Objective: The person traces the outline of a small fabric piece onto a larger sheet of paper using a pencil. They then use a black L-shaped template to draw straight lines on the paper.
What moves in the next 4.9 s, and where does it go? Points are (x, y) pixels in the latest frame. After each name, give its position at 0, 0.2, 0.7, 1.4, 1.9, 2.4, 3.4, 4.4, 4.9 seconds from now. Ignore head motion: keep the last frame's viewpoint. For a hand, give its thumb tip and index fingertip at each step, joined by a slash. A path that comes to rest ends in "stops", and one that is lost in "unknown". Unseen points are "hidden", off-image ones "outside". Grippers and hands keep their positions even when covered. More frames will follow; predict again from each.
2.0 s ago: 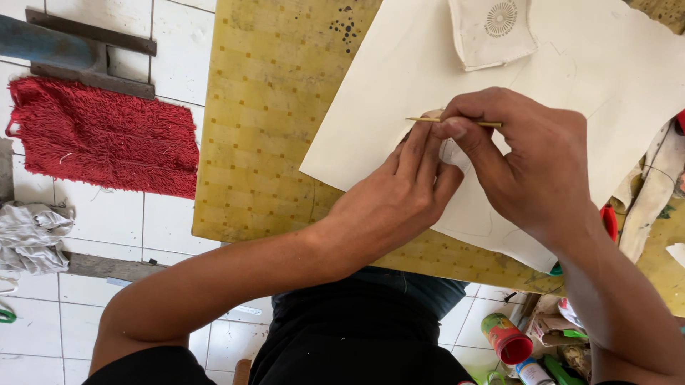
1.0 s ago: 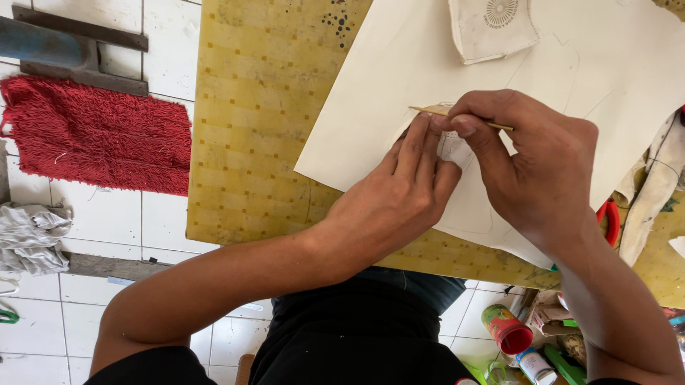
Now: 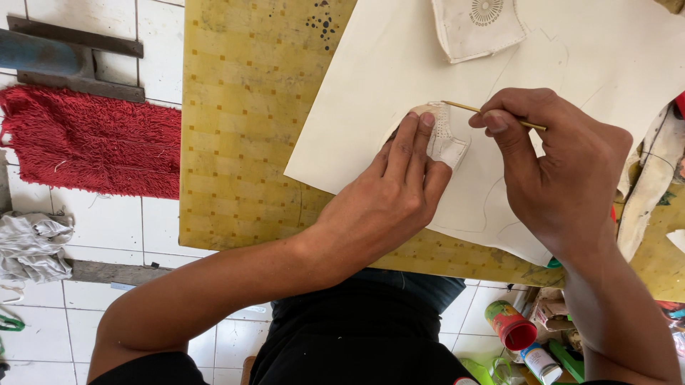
thin yellow pencil: (495, 115) (477, 114) (438, 120) (525, 144) (447, 198) (416, 189) (422, 211) (418, 195) (520, 224)
curved white fabric piece: (430, 137) (431, 137) (418, 135) (421, 159) (423, 172) (418, 168) (425, 167) (421, 163) (421, 127)
left hand: (426, 167)/(414, 167) (428, 169)/(417, 166) (425, 169)/(418, 166) (438, 150)/(439, 160) (406, 100)/(398, 118) (414, 122)/(398, 118) (401, 115)/(404, 122) (397, 131)/(392, 141) (419, 167)/(420, 163)
right hand: (491, 101)/(484, 112) (473, 101)/(465, 113) (437, 114)/(433, 116) (589, 141)/(563, 155) (447, 186)/(444, 191) (415, 184)/(415, 186) (417, 201)/(417, 211) (416, 191)/(411, 196) (599, 231)/(562, 224)

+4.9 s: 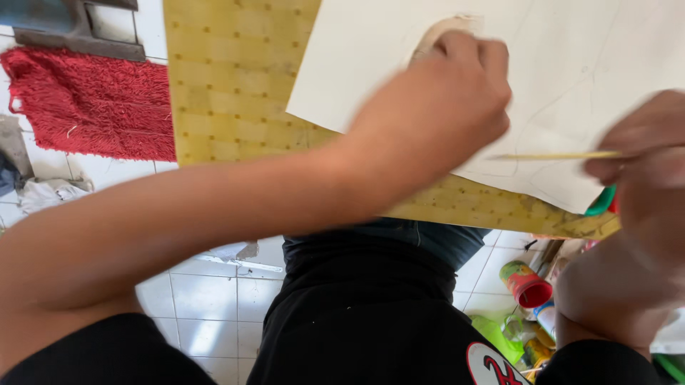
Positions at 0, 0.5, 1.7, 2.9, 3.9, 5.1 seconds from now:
thin yellow pencil: (562, 156) (459, 81) (441, 63) (456, 42) (489, 20) (507, 14)
curved white fabric piece: (447, 38) (438, 61) (434, 56) (436, 56) (445, 50) (450, 40)
left hand: (443, 91)/(444, 87) (415, 92)/(466, 54) (415, 94)/(458, 61) (423, 96)/(467, 54) (458, 94)/(468, 56) (468, 87)/(475, 53)
right hand: (668, 154)/(613, 155) (454, 73)/(453, 75) (443, 57)/(440, 65) (459, 34)/(452, 51) (485, 12)/(488, 8) (504, 9)/(505, 4)

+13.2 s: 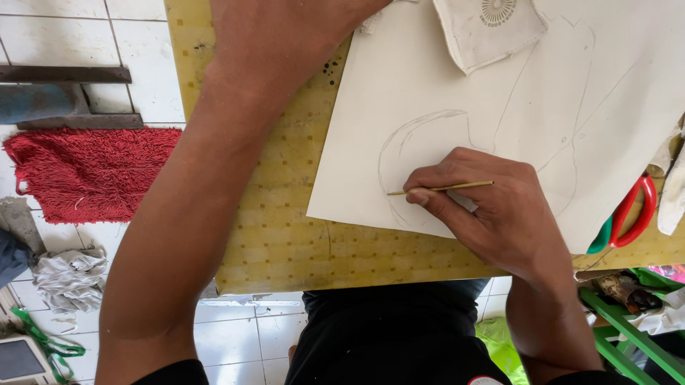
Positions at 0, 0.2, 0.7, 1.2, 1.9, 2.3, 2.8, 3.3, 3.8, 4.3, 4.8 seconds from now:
thin yellow pencil: (441, 188) (439, 199) (600, 217) (533, 241) (620, 253) (635, 60) (529, 131) (526, 112) (568, 73) (556, 83) (523, 104)
square fabric piece with sunburst logo: (489, 24) (489, 24) (489, 24) (489, 24) (506, 75) (469, 86) (442, 101) (446, 81) (451, 57) stops
large white paper sheet: (492, 107) (492, 107) (492, 107) (510, 85) (500, 135) (496, 129) (493, 122) stops
right hand: (410, 193)/(411, 196) (414, 204)/(415, 211) (579, 192)/(554, 187) (500, 245)/(519, 211) (568, 275)/(570, 220) (573, 104)/(578, 47) (504, 156)/(492, 116) (495, 149)/(479, 94) (518, 117)/(522, 55) (505, 136)/(505, 65) (495, 152)/(480, 90)

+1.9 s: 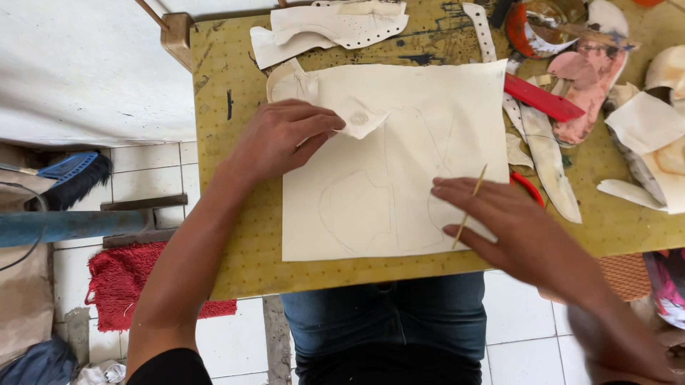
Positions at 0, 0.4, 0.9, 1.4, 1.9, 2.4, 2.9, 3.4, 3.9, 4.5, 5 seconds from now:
thin yellow pencil: (470, 206) (421, 97) (394, 147) (391, 138) (401, 113) (398, 119) (388, 135) (388, 135) (398, 116) (403, 109) (401, 111)
square fabric piece with sunburst logo: (360, 118) (344, 127) (344, 144) (343, 133) (338, 118) (342, 119) (344, 121) (345, 121) (338, 120) (338, 128) (336, 129)
left hand: (332, 128)/(340, 126) (324, 117)/(330, 89) (321, 140)/(323, 124) (340, 142)/(349, 123) (340, 126)/(344, 109) (342, 129)/(350, 110) (342, 130)/(349, 113) (344, 132)/(347, 111) (326, 133)/(345, 112) (331, 134)/(347, 119) (332, 141)/(344, 119)
right hand: (448, 233)/(428, 190) (403, 125)/(392, 99) (388, 167)/(366, 142) (382, 164)/(359, 134) (387, 142)/(373, 109) (384, 154)/(364, 115) (383, 165)/(361, 132) (382, 165)/(360, 133) (389, 151)/(368, 104) stops

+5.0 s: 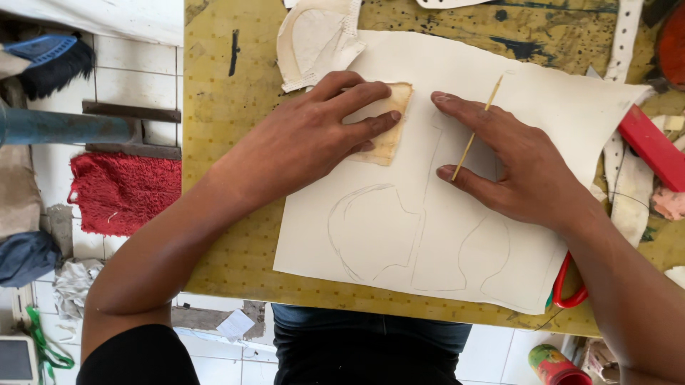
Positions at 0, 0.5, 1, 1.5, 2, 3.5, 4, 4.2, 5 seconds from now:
thin yellow pencil: (477, 128) (477, 128) (477, 128) (475, 128) (477, 128) (478, 128) (519, 143) (539, 115) (364, 66)
square fabric piece with sunburst logo: (377, 122) (377, 120) (380, 120) (377, 120) (382, 123) (380, 118) (380, 115) (379, 113) (369, 109)
left hand: (369, 143)/(393, 116) (343, 127)/(397, 110) (347, 132)/(401, 105) (337, 141)/(401, 106) (349, 148)/(411, 114) (383, 164)/(403, 124) (381, 165)/(398, 124) (383, 165)/(397, 124) (382, 161)/(394, 120)
right hand: (444, 171)/(439, 101) (444, 171)/(438, 100) (443, 171)/(438, 100) (443, 172)/(437, 100) (444, 172)/(438, 100) (447, 169)/(441, 99) (496, 146)/(474, 85) (571, 117)/(516, 98) (354, 63)/(377, 87)

